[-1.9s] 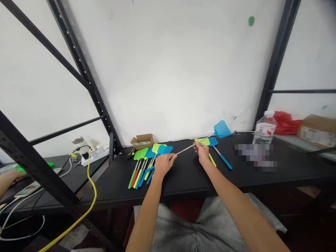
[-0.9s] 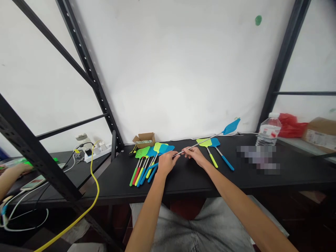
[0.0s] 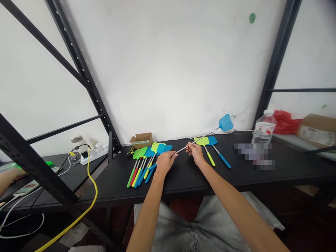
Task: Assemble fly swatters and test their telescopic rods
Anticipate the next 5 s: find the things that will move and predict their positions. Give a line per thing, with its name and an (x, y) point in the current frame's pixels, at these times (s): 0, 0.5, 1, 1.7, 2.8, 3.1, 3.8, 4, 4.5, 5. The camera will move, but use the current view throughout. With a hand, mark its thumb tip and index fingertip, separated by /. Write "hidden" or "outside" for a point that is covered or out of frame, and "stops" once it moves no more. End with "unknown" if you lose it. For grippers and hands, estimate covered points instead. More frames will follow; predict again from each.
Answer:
blue telescopic fly swatter: (192, 143) (195, 143) (188, 144) (175, 147) (167, 149) (165, 150) (158, 152) (158, 152) (158, 152) (178, 147)
left hand: (177, 154)/(177, 152) (171, 154)/(171, 152) (158, 151)/(160, 149) (169, 147)/(173, 152) (161, 147)/(163, 154) (163, 147)/(164, 155) (162, 147)/(164, 156) (163, 147)/(165, 156) (168, 147)/(169, 156) (160, 146)/(164, 154)
right hand: (189, 142)/(187, 146) (195, 139)/(193, 143) (195, 139)/(193, 142) (186, 144)/(183, 145) (186, 145)/(183, 145) (182, 148)/(179, 148) (184, 145)/(179, 146) (182, 146)/(177, 147) (186, 143)/(182, 146) (192, 140)/(189, 143)

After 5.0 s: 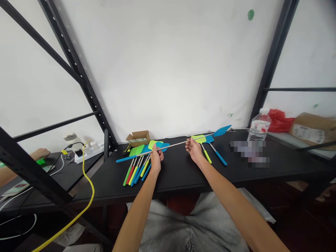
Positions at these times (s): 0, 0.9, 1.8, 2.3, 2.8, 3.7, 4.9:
blue telescopic fly swatter: (175, 145) (184, 144) (184, 143) (177, 145) (175, 149) (172, 149) (168, 146)
left hand: (157, 144)/(161, 152) (175, 151)/(173, 161) (159, 145)/(161, 152) (145, 150)/(148, 154) (139, 151)/(144, 155) (145, 148)/(149, 156) (147, 149)/(150, 156)
right hand: (189, 137)/(186, 141) (189, 137)/(187, 140) (192, 136)/(190, 140) (198, 135)/(191, 140) (213, 138)/(202, 141) (204, 138)/(197, 143) (208, 135)/(200, 139)

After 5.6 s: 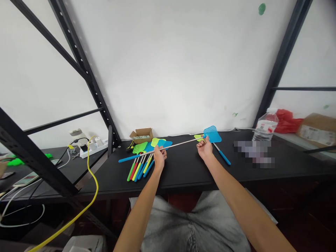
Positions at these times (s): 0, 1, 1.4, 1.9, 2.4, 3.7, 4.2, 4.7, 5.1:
blue telescopic fly swatter: (172, 146) (177, 148) (182, 146) (183, 146) (182, 146) (188, 145) (188, 144) (185, 146) (192, 144)
left hand: (158, 144)/(161, 153) (171, 145)/(170, 156) (158, 144)/(160, 153) (162, 145)/(163, 154) (164, 144)/(165, 154) (168, 145)/(167, 156) (170, 145)/(170, 157) (175, 148)/(176, 159) (177, 149)/(175, 159)
right hand: (208, 135)/(204, 137) (205, 135)/(200, 137) (213, 135)/(206, 140) (211, 135)/(204, 140) (208, 134)/(200, 139) (209, 136)/(201, 141) (201, 135)/(195, 141) (191, 137)/(185, 143) (199, 136)/(192, 140)

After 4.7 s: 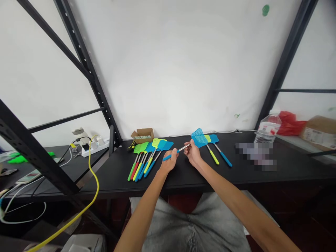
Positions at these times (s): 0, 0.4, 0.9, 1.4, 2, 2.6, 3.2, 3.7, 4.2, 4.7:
blue telescopic fly swatter: (186, 146) (193, 144) (195, 146) (193, 146) (194, 145) (193, 144) (191, 143) (187, 140) stops
left hand: (176, 148)/(177, 160) (178, 150)/(176, 159) (184, 159)/(180, 166) (186, 163)/(180, 168) (186, 162)/(180, 168) (186, 161)/(180, 167) (186, 159)/(179, 166) (184, 158)/(179, 164) (183, 155)/(179, 160) (182, 154)/(180, 162)
right hand: (192, 138)/(186, 144) (201, 136)/(193, 140) (203, 136)/(194, 139) (198, 135)/(193, 140) (199, 135)/(193, 142) (197, 136)/(192, 144) (192, 138)/(189, 144) (183, 144)/(182, 146) stops

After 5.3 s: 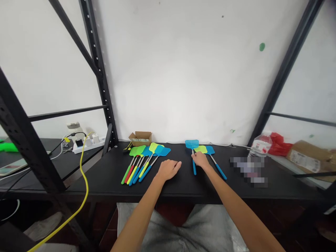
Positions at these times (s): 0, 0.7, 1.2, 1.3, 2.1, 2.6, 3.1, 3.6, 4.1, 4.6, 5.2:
blue telescopic fly swatter: (193, 155) (196, 158) (196, 157) (196, 157) (201, 160) stops
blue telescopic fly swatter: (155, 160) (155, 160) (155, 160) (155, 160) (155, 160) (155, 160) (159, 163) (172, 158) (174, 158) (175, 158) (177, 158)
left hand: (181, 162)/(177, 170) (181, 163)/(177, 170) (181, 163)/(177, 171) (181, 163)/(177, 171) (178, 161)/(175, 168) (163, 159)/(162, 157) (162, 160)/(165, 154) (176, 157)/(179, 154) (178, 159)/(176, 157) stops
right hand: (192, 155)/(193, 160) (198, 159)/(199, 161) (198, 159)/(199, 161) (198, 159)/(199, 161) (178, 160)/(178, 154) (177, 160)/(179, 155) (178, 159)/(179, 155) (179, 153)/(175, 154) (180, 154)/(178, 154) (181, 153)/(180, 155) (183, 152)/(182, 153)

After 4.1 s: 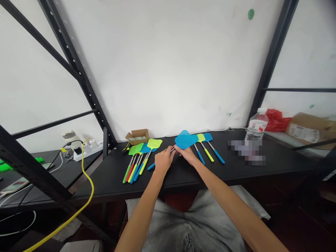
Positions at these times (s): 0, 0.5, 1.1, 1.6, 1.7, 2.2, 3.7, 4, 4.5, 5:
blue telescopic fly swatter: (171, 151) (172, 151) (174, 151) (176, 149) stops
right hand: (176, 146)/(174, 147) (177, 145)/(177, 148) (179, 144)/(178, 145) (181, 142)/(180, 144) (181, 141)/(181, 143) (184, 140)/(184, 142) (194, 137)/(192, 137) stops

